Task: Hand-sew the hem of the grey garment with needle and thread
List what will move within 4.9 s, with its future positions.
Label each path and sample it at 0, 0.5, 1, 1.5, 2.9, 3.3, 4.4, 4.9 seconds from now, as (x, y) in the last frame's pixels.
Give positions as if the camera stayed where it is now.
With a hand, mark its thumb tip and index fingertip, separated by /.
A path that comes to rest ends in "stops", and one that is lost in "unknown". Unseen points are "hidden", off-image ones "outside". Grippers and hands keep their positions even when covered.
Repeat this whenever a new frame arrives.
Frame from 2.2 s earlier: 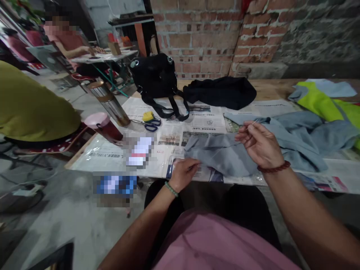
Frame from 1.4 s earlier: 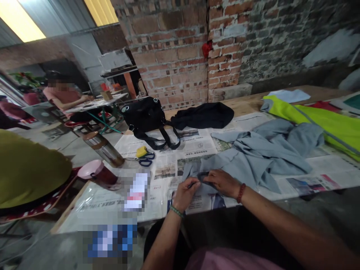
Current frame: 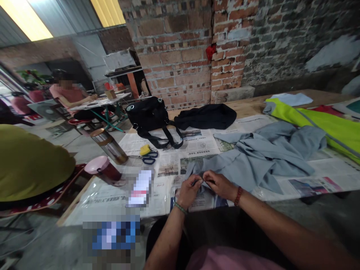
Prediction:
sewing needle with thread: (203, 180) (201, 180) (208, 184) (213, 172) (223, 168) (221, 163) (217, 197) (211, 191)
left hand: (202, 181)/(203, 183) (199, 180)/(201, 175) (205, 187)/(204, 175) (205, 188)/(205, 176) (209, 189)/(212, 184) (209, 189)/(211, 182) (205, 182)/(207, 182) (205, 182)/(207, 183)
right hand: (206, 182)/(202, 181) (204, 188)/(201, 184) (211, 186)/(209, 187) (213, 174)/(213, 174) (224, 169)/(224, 169) (222, 165)/(221, 164) (219, 198)/(219, 203) (212, 190)/(212, 194)

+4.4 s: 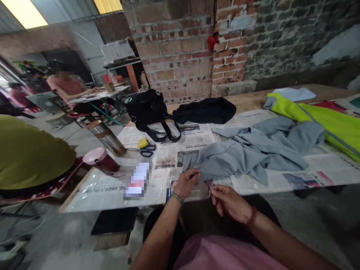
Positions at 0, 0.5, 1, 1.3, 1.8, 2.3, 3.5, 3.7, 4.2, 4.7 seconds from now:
sewing needle with thread: (210, 189) (205, 183) (205, 182) (205, 180) (202, 174) (205, 163) (205, 133) (200, 154) (200, 166) (198, 169)
left hand: (200, 174)/(202, 174) (199, 175)/(202, 175) (202, 179)/(204, 178) (201, 180)/(205, 180) (200, 179)/(204, 179) (198, 175)/(199, 168) (196, 171)/(195, 169) stops
right hand: (212, 190)/(212, 195) (206, 182)/(206, 186) (205, 182)/(206, 186) (208, 180)/(206, 183) (204, 175)/(202, 177) (205, 163)/(205, 166) (207, 134)/(207, 133) (201, 156)/(199, 157) (205, 166)/(200, 170) (203, 170)/(199, 172)

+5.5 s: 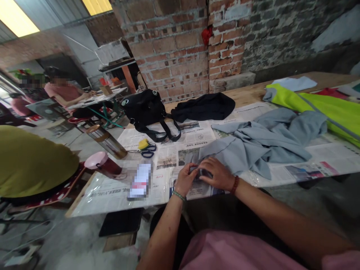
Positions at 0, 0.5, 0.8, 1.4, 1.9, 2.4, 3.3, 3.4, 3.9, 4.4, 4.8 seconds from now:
sewing needle with thread: (199, 169) (200, 167) (201, 164) (204, 132) (203, 140) (200, 178) (199, 175) (199, 174) (199, 172) (199, 164) (202, 160)
right hand: (201, 177)/(199, 170) (203, 168)/(201, 170) (205, 163)/(202, 164) (205, 135)/(205, 134) (203, 141)/(203, 142) (200, 180)/(201, 183) (200, 176)/(200, 180) (200, 175)/(200, 179) (200, 175)/(200, 174) (201, 164)/(199, 166) (201, 161)/(202, 163)

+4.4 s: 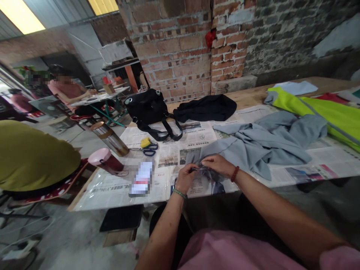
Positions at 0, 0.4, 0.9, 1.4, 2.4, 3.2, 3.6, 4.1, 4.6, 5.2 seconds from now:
sewing needle with thread: (201, 163) (204, 159) (205, 141) (210, 132) (200, 164) (203, 158) (196, 166) (199, 162) (202, 141) (205, 134)
left hand: (198, 172)/(199, 169) (200, 169)/(196, 163) (200, 168)/(196, 164) (197, 168)/(197, 166) (198, 168)/(197, 167) (196, 167)/(194, 162) (195, 167)/(193, 162) (199, 169)/(195, 161) stops
right hand: (203, 163)/(201, 165) (203, 160)/(204, 162) (205, 142)/(206, 141) (210, 134)/(210, 134) (205, 167)/(197, 170) (206, 161)/(202, 161) (198, 168)/(196, 168) (202, 163)/(200, 165) (201, 143)/(203, 142) (204, 136)/(205, 135)

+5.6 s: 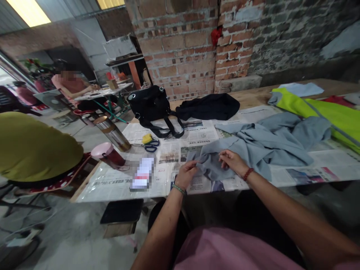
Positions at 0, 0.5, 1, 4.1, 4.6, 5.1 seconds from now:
sewing needle with thread: (219, 155) (219, 154) (228, 194) hidden hidden hidden
left hand: (199, 169)/(201, 164) (195, 186)/(204, 184) (188, 199)/(201, 195) (218, 186)/(220, 182) (206, 190)/(211, 174) (196, 198)/(200, 191)
right hand: (219, 156)/(219, 156) (220, 155)/(219, 155) (231, 193)/(228, 196) unknown

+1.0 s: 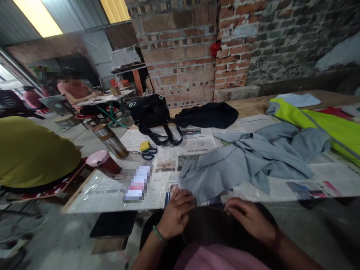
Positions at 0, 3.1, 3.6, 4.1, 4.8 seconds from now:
grey garment: (258, 157) (258, 153) (259, 154) (258, 156) (250, 151)
left hand: (184, 213)/(198, 209) (216, 199)/(218, 195) (203, 204)/(209, 186) (193, 212)/(197, 204) (168, 181)/(176, 177)

